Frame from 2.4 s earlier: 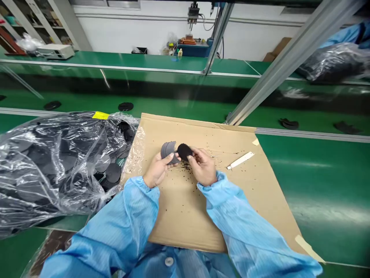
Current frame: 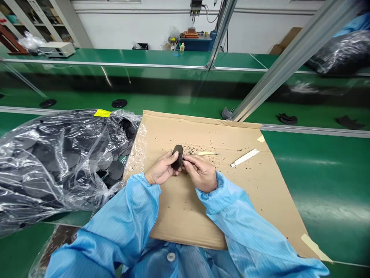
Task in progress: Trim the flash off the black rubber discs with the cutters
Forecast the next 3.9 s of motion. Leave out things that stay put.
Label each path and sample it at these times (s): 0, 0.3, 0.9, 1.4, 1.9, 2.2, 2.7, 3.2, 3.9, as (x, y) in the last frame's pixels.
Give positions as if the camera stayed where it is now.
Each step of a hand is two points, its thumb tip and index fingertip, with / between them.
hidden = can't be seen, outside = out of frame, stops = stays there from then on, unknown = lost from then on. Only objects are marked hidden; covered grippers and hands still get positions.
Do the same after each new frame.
cream-handled cutters: (203, 154) (203, 154) (203, 154) (203, 154) (203, 154) (203, 154) (199, 160) (205, 153) (195, 160)
curved black plastic piece: (177, 157) (178, 157) (180, 140) (170, 106) stops
black rubber disc: (178, 157) (178, 157) (182, 139) (170, 106) stops
curved black plastic piece: (227, 114) (227, 114) (227, 114) (216, 108) (213, 106) (177, 129) (173, 153) (176, 148) (174, 149)
left hand: (180, 152)/(180, 158) (180, 153)/(182, 158) (178, 148)/(176, 144) (176, 147)/(176, 147) (176, 147)/(178, 148) (170, 144)/(180, 150) (175, 149)/(179, 151) (174, 148)/(171, 149) (176, 154)/(176, 151)
right hand: (185, 162)/(180, 158) (184, 162)/(180, 159) (185, 139)/(183, 136) (197, 107)/(200, 102) (211, 105)/(210, 106) (191, 119)/(192, 120) (199, 157)/(201, 148) (204, 157)/(204, 144) (191, 165)/(194, 153)

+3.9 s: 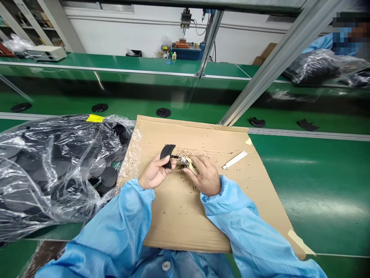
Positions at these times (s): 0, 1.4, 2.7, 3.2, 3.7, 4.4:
cream-handled cutters: (189, 164) (181, 171) (181, 139) (110, 172) (166, 142) (204, 158)
curved black plastic piece: (168, 154) (165, 162) (170, 152) (171, 156) (172, 159) (176, 165)
black rubber disc: hidden hidden hidden (106, 168) (151, 146) (181, 165)
right hand: (185, 168)/(187, 156) (176, 175)/(176, 163) (176, 142)/(178, 135) (103, 181)/(108, 170) (151, 144)/(152, 138) (194, 155)/(192, 152)

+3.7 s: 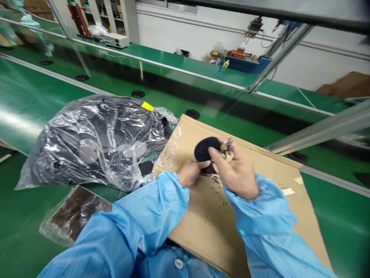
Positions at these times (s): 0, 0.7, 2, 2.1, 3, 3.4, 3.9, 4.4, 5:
cream-handled cutters: (227, 151) (252, 181) (241, 181) (239, 179) (236, 186) (236, 188) (236, 182) (233, 118) (263, 190)
curved black plastic piece: (208, 168) (214, 175) (216, 175) (216, 175) (217, 173) (218, 175) (213, 166) (222, 115) (219, 124)
black rubber disc: (207, 150) (219, 177) (220, 176) (219, 175) (218, 173) (219, 174) (215, 167) (222, 115) (219, 124)
left hand: (214, 159)/(212, 155) (224, 179)/(222, 171) (228, 181)/(221, 175) (228, 181)/(221, 174) (222, 170)/(220, 175) (223, 171)/(219, 178) (221, 168)/(210, 156) (215, 164)/(206, 158) (221, 171)/(211, 169)
right hand: (210, 149)/(209, 142) (242, 173)/(237, 170) (227, 172)/(227, 174) (227, 171)/(226, 174) (226, 179)/(223, 176) (226, 180)/(222, 177) (224, 176)/(222, 173) (225, 120)/(227, 116) (252, 183)/(251, 179)

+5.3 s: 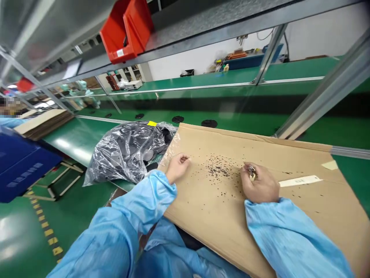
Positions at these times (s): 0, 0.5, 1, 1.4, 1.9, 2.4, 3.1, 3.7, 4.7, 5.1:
cream-handled cutters: (251, 173) (246, 172) (245, 173) (243, 174) (239, 174) (239, 174) (235, 173) (234, 175) stops
pile of black rubber discs: hidden hidden hidden hidden hidden hidden hidden hidden (175, 166) (184, 169)
left hand: (192, 158)/(190, 160) (156, 167)/(153, 155) (145, 155)/(145, 156) (144, 164)/(145, 162) (144, 161)/(150, 159) (168, 167)/(157, 161) (163, 152)/(160, 148) (155, 136)/(141, 132) (169, 142)/(162, 139) (162, 136)/(157, 136)
right hand: (244, 168)/(243, 164) (240, 170)/(238, 164) (239, 171)/(237, 164) (238, 172)/(236, 166) (234, 172)/(232, 167) (231, 173)/(231, 167) (228, 174)/(229, 169) stops

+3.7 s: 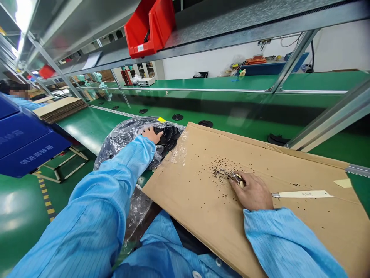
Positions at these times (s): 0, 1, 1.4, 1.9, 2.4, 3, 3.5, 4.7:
cream-handled cutters: (238, 179) (236, 179) (236, 179) (236, 179) (236, 179) (234, 178) (256, 175) (265, 177)
pile of black rubber discs: hidden (183, 159) (191, 164) (191, 164) (191, 164) (191, 162) (187, 159) (187, 159)
left hand: (163, 132)/(150, 126) (176, 139)/(169, 135) (170, 133)/(164, 132) (179, 142)/(174, 135) (182, 135)/(176, 128) (190, 152)/(189, 145) (196, 203)/(202, 186) (249, 176)/(249, 179)
right hand: (232, 179)/(234, 173) (232, 179)/(232, 173) (232, 179)/(232, 173) (232, 178)/(232, 173) (231, 178)/(232, 173) (231, 179)/(231, 173) (251, 172)/(249, 167) (262, 172)/(258, 170)

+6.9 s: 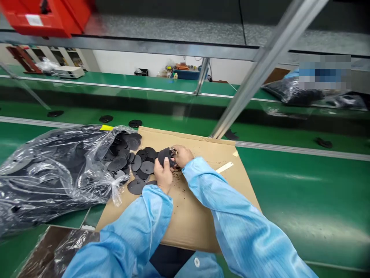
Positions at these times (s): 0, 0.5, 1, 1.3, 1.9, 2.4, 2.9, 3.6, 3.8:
cream-handled cutters: (174, 153) (176, 152) (201, 172) (202, 174) (202, 168) (198, 171) (199, 169) (206, 173) (207, 173)
curved black plastic piece: (165, 157) (172, 155) (180, 155) (179, 161) (175, 162) (179, 164) (180, 166) (182, 170) (182, 170)
left hand: (167, 156)/(167, 159) (167, 154)/(167, 156) (178, 159)/(178, 157) (190, 167)/(184, 160) (186, 165)/(183, 159) (190, 168)/(188, 163) (191, 170)/(189, 167) (192, 173)/(189, 169) (192, 174)/(190, 171)
right hand: (174, 155)/(170, 151) (174, 155)/(173, 152) (193, 168)/(194, 162) (194, 163)/(193, 163) (194, 165)/(194, 165) (189, 168)/(191, 165) (189, 168)/(190, 166) (190, 173)/(196, 163) (191, 172)/(197, 163)

